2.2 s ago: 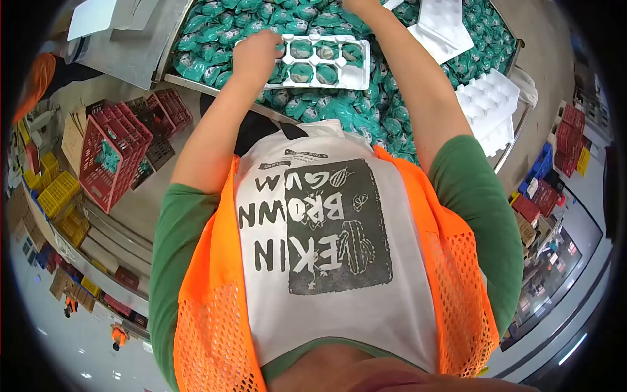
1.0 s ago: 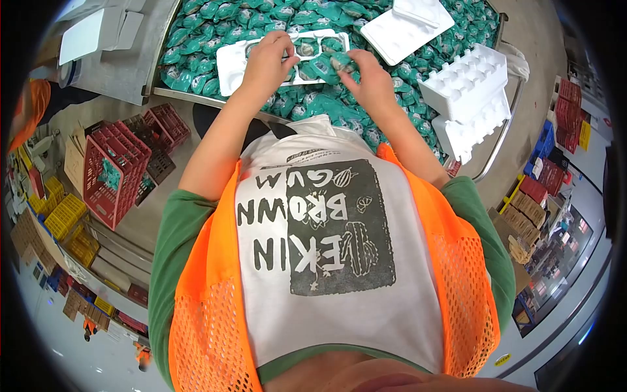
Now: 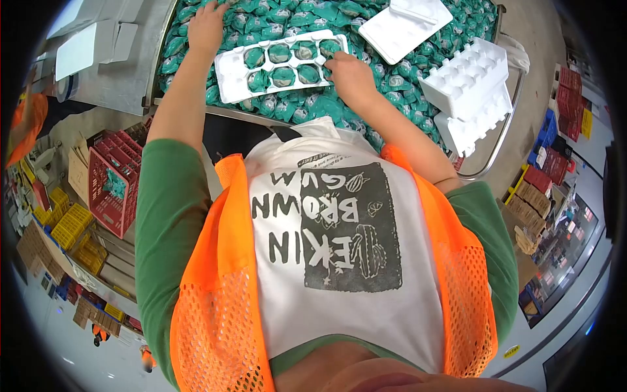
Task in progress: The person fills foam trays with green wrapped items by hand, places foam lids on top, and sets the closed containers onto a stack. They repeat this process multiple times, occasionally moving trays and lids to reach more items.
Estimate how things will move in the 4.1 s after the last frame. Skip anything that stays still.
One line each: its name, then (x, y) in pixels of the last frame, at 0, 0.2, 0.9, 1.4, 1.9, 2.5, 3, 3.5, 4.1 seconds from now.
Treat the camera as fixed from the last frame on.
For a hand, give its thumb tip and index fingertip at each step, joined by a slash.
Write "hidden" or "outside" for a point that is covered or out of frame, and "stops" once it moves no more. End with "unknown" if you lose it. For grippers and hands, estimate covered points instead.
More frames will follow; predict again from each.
green wrapped item: hidden hidden (227, 12) (232, 56) hidden hidden (232, 61) stops
green wrapped item: hidden hidden hidden hidden hidden (258, 37) (223, 90) (227, 86) (236, 85)
left hand: (223, 24)/(228, 6) (217, 18)/(223, 2) (213, 18)/(218, 12) (229, 67)/(230, 54) (229, 65)/(229, 59) (227, 44)/(236, 33) (218, 98)/(215, 87) (213, 102)/(211, 93) (208, 87)/(208, 82)
right hand: (334, 75)/(332, 72) (334, 78)/(331, 71) (333, 79)/(328, 67) (330, 78)/(329, 67) outside (264, 36)/(253, 26) (229, 97)/(224, 85) (228, 89)/(223, 84) (244, 66)/(234, 55)

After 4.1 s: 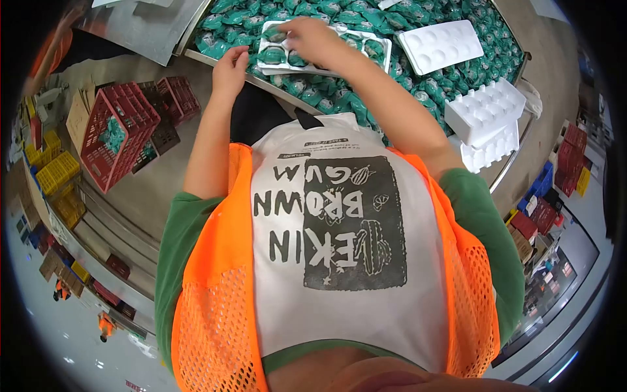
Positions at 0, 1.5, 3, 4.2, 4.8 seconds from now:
white foam tray: (324, 50) (332, 64) (333, 73) outside outside
white foam lid: hidden (367, 32) (336, 64) hidden hidden
left hand: (247, 52)/(247, 48) (273, 39)/(279, 31) (289, 55)/(275, 27) (90, 11)/(99, 3) unknown
right hand: (293, 40)/(286, 26) (437, 57)/(424, 55) (382, 72)/(386, 64) (368, 83)/(360, 46) (402, 94)/(408, 70)

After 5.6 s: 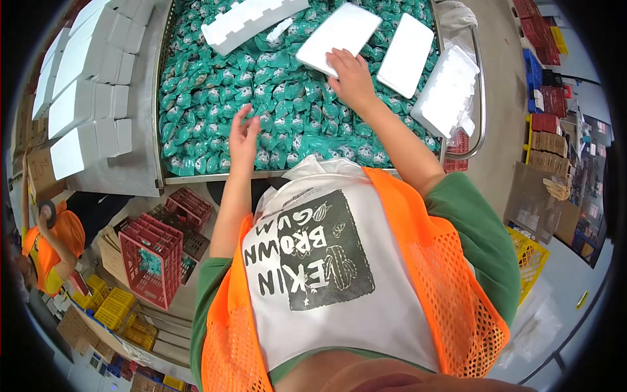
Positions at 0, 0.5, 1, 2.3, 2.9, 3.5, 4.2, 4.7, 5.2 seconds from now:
white foam tray: (447, 91) (447, 91) (456, 91) (278, 115) stops
white foam lid: (339, 40) (280, 110) (277, 117) hidden hidden hidden hidden hidden hidden
green wrapped item: hidden hidden hidden (355, 59) (284, 96) stops
green wrapped item: hidden hidden hidden hidden hidden hidden (319, 77) (302, 96) (365, 48)
green wrapped item: hidden hidden hidden hidden hidden hidden hidden (191, 131) (176, 145)
left hand: (253, 119)/(244, 106) (238, 135)/(233, 122) (236, 129)/(225, 114) (232, 140)/(220, 117) (233, 140)/(220, 119) (199, 134)/(188, 123) (172, 126)/(167, 124) (185, 139)/(184, 131) (173, 154)/(172, 144)
right hand: (330, 82)/(324, 57) (399, 94)/(418, 76) (437, 91)/(450, 71) (361, 63)/(359, 53) (289, 101)/(285, 92) (330, 69)/(329, 53) (332, 72)/(326, 69) (310, 92)/(306, 87) (378, 49)/(374, 49)

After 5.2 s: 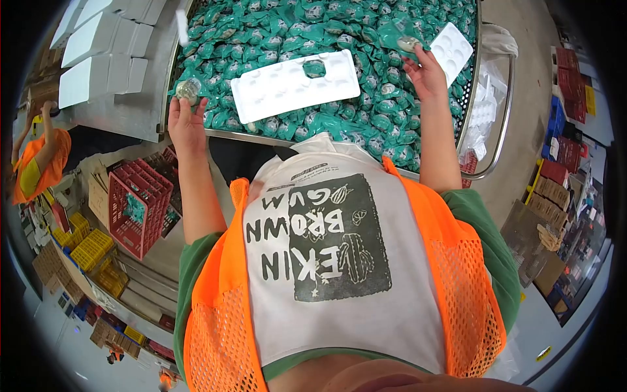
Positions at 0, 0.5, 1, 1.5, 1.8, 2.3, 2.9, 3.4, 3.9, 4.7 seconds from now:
green wrapped item: (404, 41) (400, 43) (293, 66) (290, 69) stops
green wrapped item: (187, 90) (183, 93) (194, 95) (223, 86) (241, 85) (267, 108) (271, 74) stops
green wrapped item: hidden hidden hidden hidden hidden hidden hidden (363, 31) (356, 52) (335, 64)
left hand: (182, 98)/(183, 89) (177, 105)/(179, 95) (187, 105)/(189, 95) (214, 96)/(215, 84) (229, 94)/(233, 80) (265, 118)/(258, 100) (270, 86)/(268, 71) stops
right hand: (417, 46)/(412, 45) (407, 49)/(403, 46) (292, 71)/(299, 58) (289, 77)/(288, 74) (284, 77)/(282, 68) (285, 102)/(283, 96) (322, 46)/(314, 35) (366, 38)/(361, 25) (369, 49)/(357, 35) (338, 69)/(336, 61)

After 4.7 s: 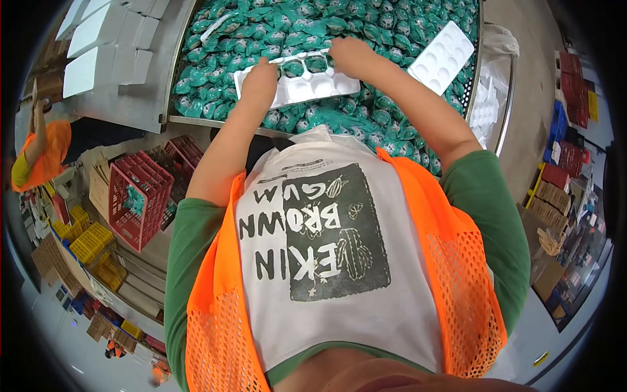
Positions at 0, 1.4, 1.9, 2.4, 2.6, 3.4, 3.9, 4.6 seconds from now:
green wrapped item: hidden hidden hidden (218, 49) (233, 55) (251, 76) stops
green wrapped item: hidden hidden hidden hidden hidden (372, 30) (374, 34) (341, 76)
left hand: (268, 78)/(272, 68) (272, 79)/(271, 68) (212, 69)/(212, 62) (210, 54)/(211, 44) (220, 59)/(227, 46) (253, 82)/(249, 73) stops
right hand: (340, 63)/(338, 55) (320, 85)/(325, 68) (319, 90)/(322, 84) (319, 90)/(319, 82) (319, 90)/(318, 80) (369, 37)/(374, 23) (378, 35)/(380, 25) (344, 82)/(347, 63)

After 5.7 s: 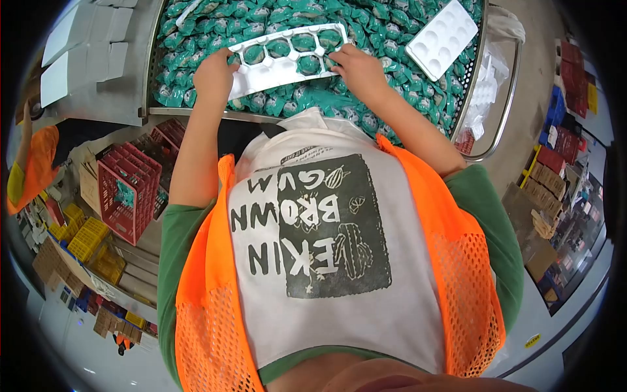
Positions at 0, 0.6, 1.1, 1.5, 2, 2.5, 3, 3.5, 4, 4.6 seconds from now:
green wrapped item: hidden hidden hidden hidden (169, 31) (206, 64) (237, 84) stops
green wrapped item: hidden hidden hidden hidden hidden hidden hidden outside (254, 77) (256, 80)
left hand: (235, 68)/(228, 57) (234, 66)/(226, 56) (235, 66)/(228, 55) (226, 61)/(221, 54) (173, 43)/(176, 29) (195, 72)/(198, 67) (239, 89)/(232, 78) (238, 87)/(232, 80) stops
right hand: (335, 70)/(332, 60) (296, 11)/outside (287, 71)/(290, 52) (284, 76)/(285, 68) (284, 77)/(282, 67) (284, 78)/(281, 67) (297, 43)/(299, 32) (363, 5)/outside (259, 79)/(258, 65) (261, 82)/(258, 77)

